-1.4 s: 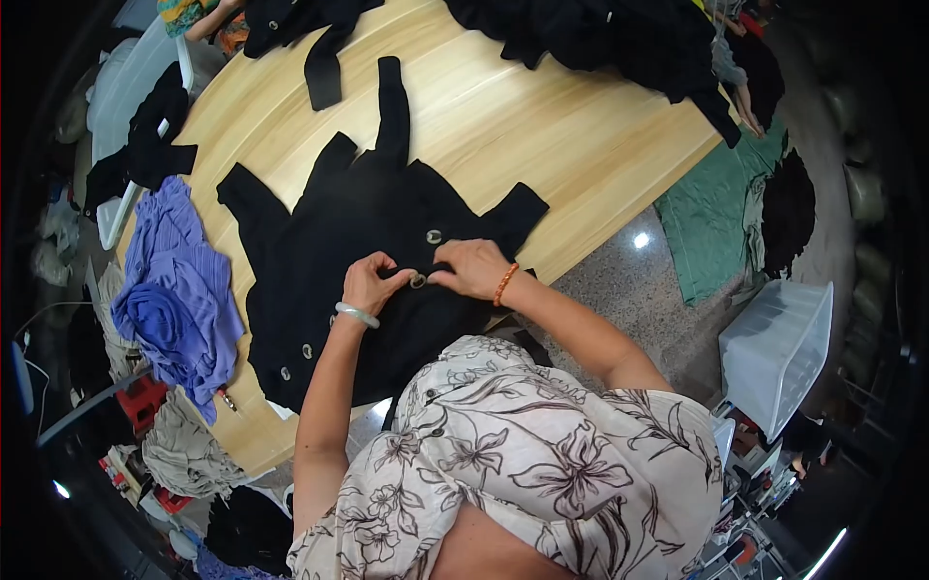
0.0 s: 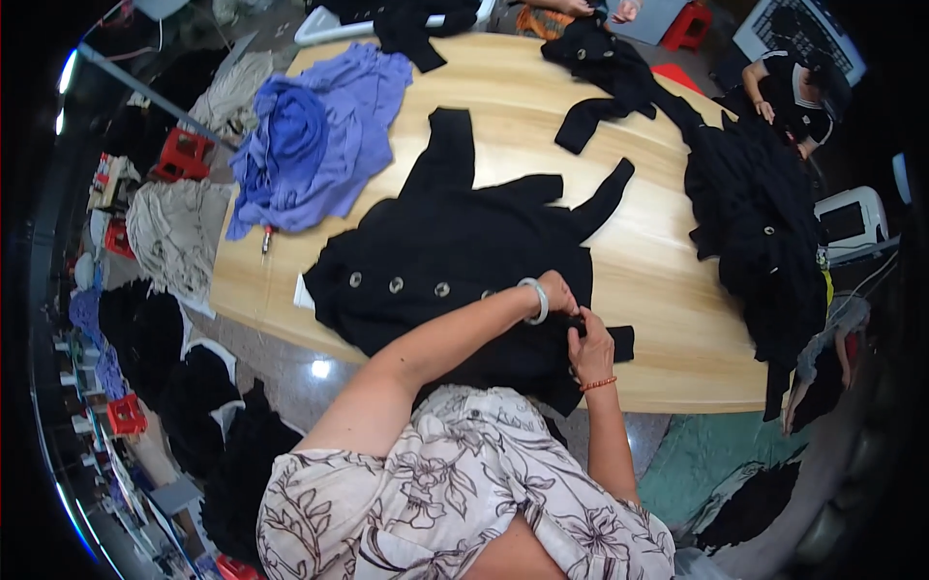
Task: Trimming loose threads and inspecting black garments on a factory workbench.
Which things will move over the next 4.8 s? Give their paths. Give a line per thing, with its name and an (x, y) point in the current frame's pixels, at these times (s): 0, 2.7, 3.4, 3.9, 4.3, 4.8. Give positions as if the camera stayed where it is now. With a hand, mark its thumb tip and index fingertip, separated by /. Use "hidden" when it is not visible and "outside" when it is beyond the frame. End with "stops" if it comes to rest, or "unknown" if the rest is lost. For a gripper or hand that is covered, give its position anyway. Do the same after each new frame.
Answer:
black buttoned cardigan: hidden (444, 278) (446, 290) (450, 252) (460, 288) (438, 288)
left hand: (576, 314)/(575, 310) (438, 39)/(433, 16) (384, 317)/(402, 295) (333, 173)/(348, 154) (348, 295)/(349, 272) (353, 298)/(352, 288)
right hand: (574, 327)/(583, 308) (565, 293)/(575, 270) (545, 353)/(537, 333) (631, 223)/(612, 191) (558, 324)/(566, 309) (554, 320)/(561, 310)

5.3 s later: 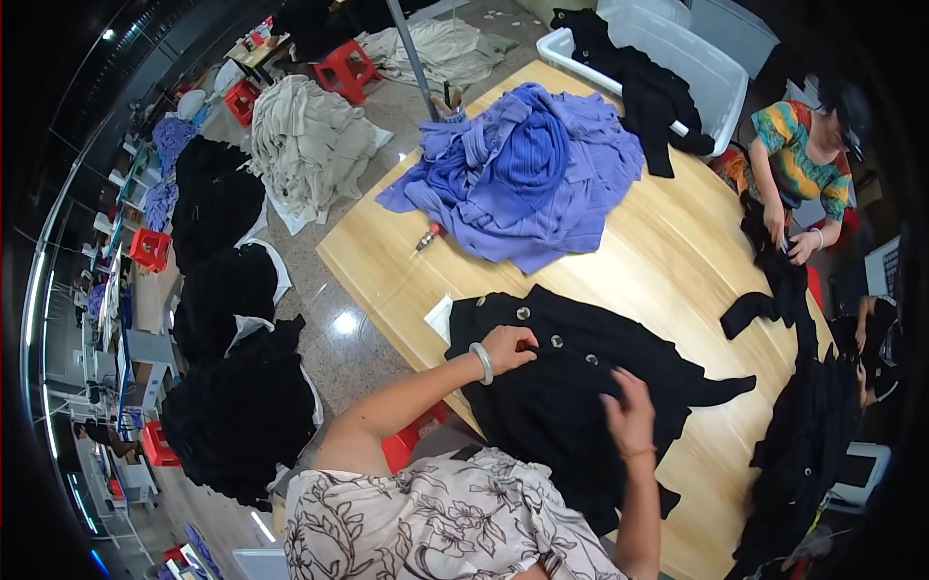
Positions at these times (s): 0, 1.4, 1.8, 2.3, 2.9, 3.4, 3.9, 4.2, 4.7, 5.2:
black buttoned cardigan: (573, 384) (592, 384) (601, 387) (602, 387) (602, 390) (597, 391) (608, 395) (612, 396) (595, 399) (600, 384)
left hand: (533, 355)/(531, 345) (522, 330)/(523, 329) (511, 342)/(525, 334) (512, 325)/(516, 325) (559, 336)/(568, 330) (551, 334)/(549, 333) (556, 332)/(555, 327) (557, 334)/(556, 334) (546, 352)/(553, 352) (546, 357)/(552, 356)
right hand: (607, 398)/(618, 372) (527, 347)/(533, 341) (519, 350)/(529, 348) (525, 352)/(524, 338) (556, 375)/(556, 373) (550, 369)/(556, 363) (553, 358)/(560, 349) (562, 355)/(569, 348) (547, 366)/(552, 365) (558, 378)/(558, 373)

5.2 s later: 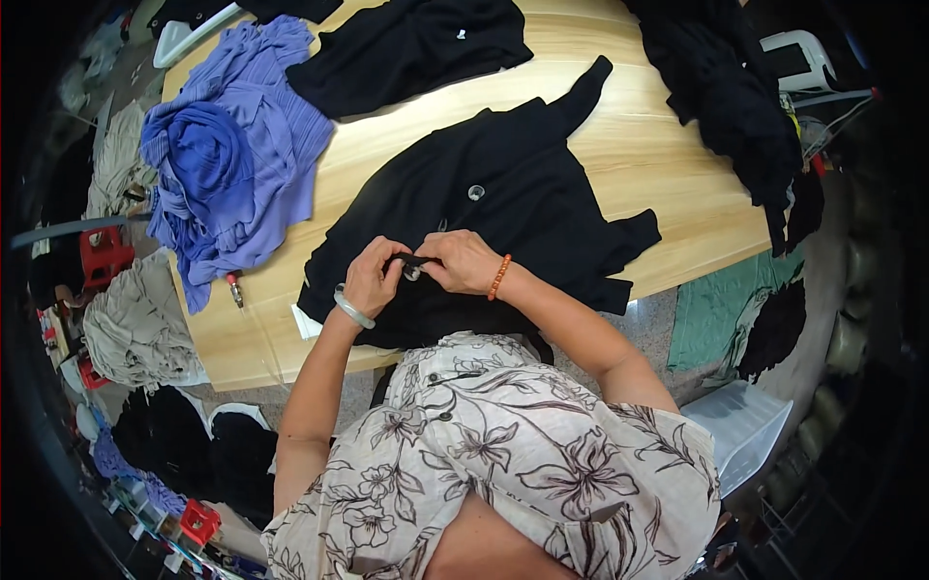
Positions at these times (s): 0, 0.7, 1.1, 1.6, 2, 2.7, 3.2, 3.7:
black buttoned cardigan: (464, 225) (474, 226) (456, 237) (440, 240) (441, 241) (450, 246) (473, 232) (484, 216)
left hand: (399, 262)/(402, 255) (435, 217)/(432, 207) (460, 227)/(457, 228) (474, 245)/(469, 233) (449, 243)/(453, 231) (441, 265)/(424, 262) (482, 217)/(480, 207) (494, 221)/(492, 220)
right hand: (426, 265)/(423, 259) (459, 249)/(456, 241) (470, 247)/(465, 218) (477, 241)/(464, 226) (475, 241)/(464, 232) (493, 246)/(494, 236) (505, 246)/(515, 241) (507, 243)/(510, 222)

